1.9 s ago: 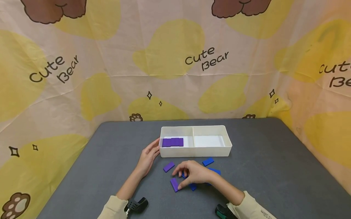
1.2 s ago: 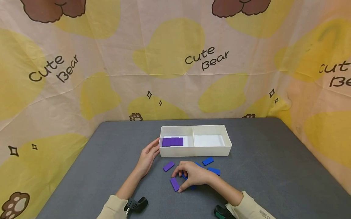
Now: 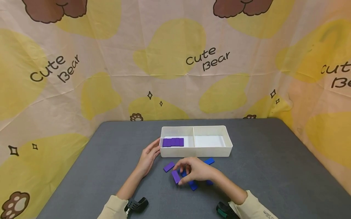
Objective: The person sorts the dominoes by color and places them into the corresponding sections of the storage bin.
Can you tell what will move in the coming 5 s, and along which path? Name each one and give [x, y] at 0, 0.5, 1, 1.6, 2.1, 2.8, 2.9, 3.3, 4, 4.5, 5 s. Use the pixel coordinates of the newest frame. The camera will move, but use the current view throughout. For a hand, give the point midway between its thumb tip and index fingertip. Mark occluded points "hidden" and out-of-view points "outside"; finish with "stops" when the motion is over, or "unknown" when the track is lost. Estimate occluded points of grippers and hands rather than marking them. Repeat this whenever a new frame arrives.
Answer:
purple domino: [176, 177] [177, 169] [178, 158] [181, 146] [186, 139] [189, 136] [189, 138] [187, 139] [186, 141] stops
right hand: [175, 178] [175, 170] [177, 160] [180, 147] [184, 141] [188, 138] [187, 138] [185, 140] [184, 142] stops

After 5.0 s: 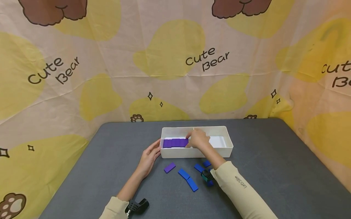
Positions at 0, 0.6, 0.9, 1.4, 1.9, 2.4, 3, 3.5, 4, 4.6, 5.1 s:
right hand: [184, 144] [183, 141] [183, 139] [185, 138] [184, 140] [177, 147] [170, 159] [168, 166] [169, 169] [169, 173] [168, 174]

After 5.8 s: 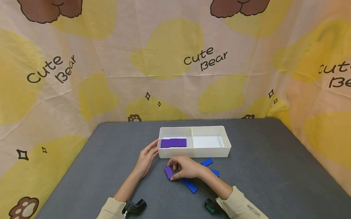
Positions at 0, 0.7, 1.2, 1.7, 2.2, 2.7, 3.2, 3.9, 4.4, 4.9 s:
purple domino: [169, 173] [172, 167] [174, 161] [178, 155] [182, 148] [186, 141] [188, 140] [190, 145] stops
right hand: [167, 174] [170, 168] [172, 163] [175, 157] [180, 150] [184, 142] [185, 141] [188, 139] [190, 138] [197, 136]

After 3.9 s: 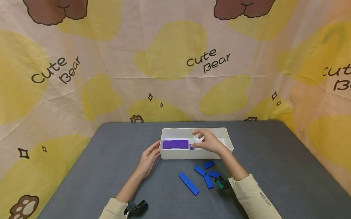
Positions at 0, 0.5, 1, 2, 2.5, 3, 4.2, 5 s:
left hand: [159, 144] [158, 144] [159, 144] [158, 144] [159, 143] [165, 145] [183, 166] [184, 177]
right hand: [190, 140] [192, 139] [199, 138] [218, 134] [227, 136] [229, 138] [228, 141] [228, 140]

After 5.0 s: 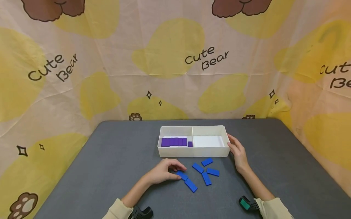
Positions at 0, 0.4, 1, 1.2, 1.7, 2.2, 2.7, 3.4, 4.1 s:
blue domino: [182, 175] [182, 175] [182, 179] [182, 177] [182, 174] [183, 171] [185, 164] [190, 154] [199, 140]
left hand: [182, 174] [182, 175] [181, 180] [181, 179] [182, 176] [182, 172] [184, 165] [189, 155] [199, 142]

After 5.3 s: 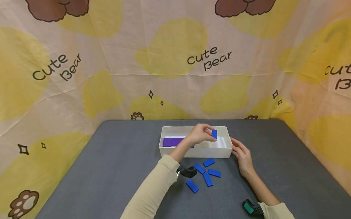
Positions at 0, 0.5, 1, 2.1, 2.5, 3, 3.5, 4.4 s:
blue domino: [214, 134] [219, 135] [221, 136] [223, 140] stops
left hand: [213, 135] [218, 135] [220, 136] [222, 141] [221, 142] [221, 143] [219, 140] [218, 134]

